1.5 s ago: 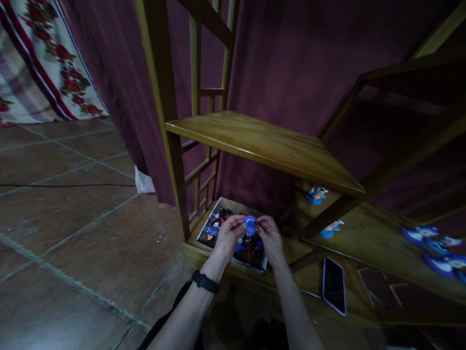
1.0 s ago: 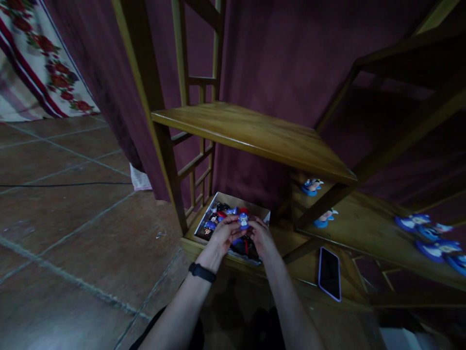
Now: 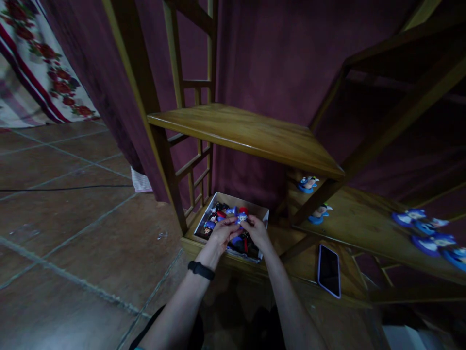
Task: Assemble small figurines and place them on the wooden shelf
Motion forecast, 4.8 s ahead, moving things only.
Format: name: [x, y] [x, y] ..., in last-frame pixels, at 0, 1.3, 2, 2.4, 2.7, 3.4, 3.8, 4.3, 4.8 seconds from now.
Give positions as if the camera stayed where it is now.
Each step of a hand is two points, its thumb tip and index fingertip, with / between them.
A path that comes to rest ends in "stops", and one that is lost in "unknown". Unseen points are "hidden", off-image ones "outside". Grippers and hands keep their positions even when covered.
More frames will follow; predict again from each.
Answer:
purple and white figurine: [242, 219] [240, 217] [241, 221] [240, 217] [239, 219] [236, 217] [239, 224] [251, 283] [264, 304]
left hand: [240, 226]/[239, 220] [239, 221]/[237, 216] [241, 224]/[239, 218] [238, 221]/[237, 216] [236, 219]/[236, 218] [232, 220]/[232, 219] [237, 229]/[237, 226] [250, 295]/[248, 282] [267, 328]/[259, 295]
right hand: [242, 222]/[240, 218] [246, 220]/[244, 218] [246, 223]/[246, 220] [246, 220]/[245, 213] [244, 220]/[242, 216] [240, 223]/[240, 215] [244, 232]/[244, 222] [259, 306]/[255, 282] [268, 326]/[266, 299]

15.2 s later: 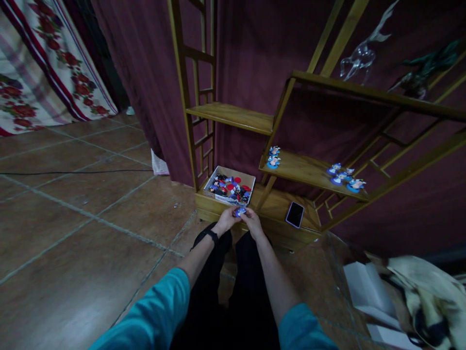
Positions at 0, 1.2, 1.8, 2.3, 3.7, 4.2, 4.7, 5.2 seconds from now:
left hand: [242, 219]/[243, 209] [242, 212]/[245, 211] [238, 208]/[240, 210] [239, 211]/[239, 212] [241, 216]/[240, 209] stops

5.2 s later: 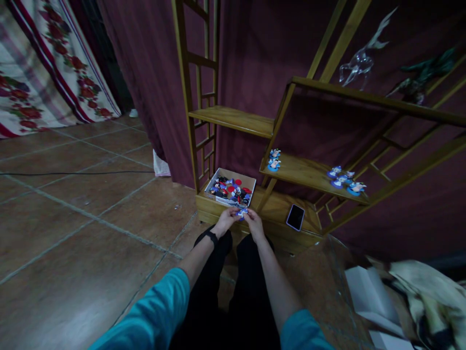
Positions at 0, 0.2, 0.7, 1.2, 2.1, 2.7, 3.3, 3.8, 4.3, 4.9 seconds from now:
purple and white figurine: [242, 213] [243, 212] [244, 213] [244, 212] [246, 213] [243, 216] [291, 188] [321, 162] [311, 161] [285, 158]
left hand: [243, 217]/[241, 212] [244, 220]/[242, 211] [242, 223]/[244, 211] [237, 219]/[240, 210] [238, 219]/[241, 209] [245, 222]/[244, 216] [238, 216]/[240, 206] [217, 214]/[227, 208] [224, 213]/[228, 208] [224, 208]/[226, 207]
right hand: [245, 214]/[245, 208] [246, 214]/[246, 209] [246, 214]/[246, 210] [243, 216]/[243, 209] [245, 216]/[245, 209] [247, 215]/[246, 210] [304, 186]/[302, 179] [329, 157]/[327, 153] [317, 158]/[315, 153] [289, 154]/[287, 151]

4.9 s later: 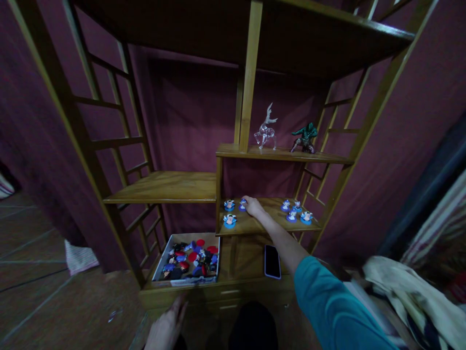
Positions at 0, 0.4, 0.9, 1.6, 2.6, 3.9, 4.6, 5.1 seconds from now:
small purple figurine piece: hidden hidden hidden hidden hidden [213, 242] [206, 245] [201, 248]
left hand: [181, 309]/[186, 301] [179, 309]/[185, 301] [178, 311]/[185, 303] [176, 312]/[180, 308] [173, 257]/[172, 255] [176, 252]/[176, 248] [174, 252]/[174, 248] [178, 253]/[179, 250]
right hand: [244, 204]/[241, 201] [245, 205]/[241, 201] [244, 208]/[241, 202] [246, 206]/[243, 198] [207, 254]/[202, 255] [210, 237]/[208, 238] [193, 267]/[188, 265] [197, 253]/[196, 251]

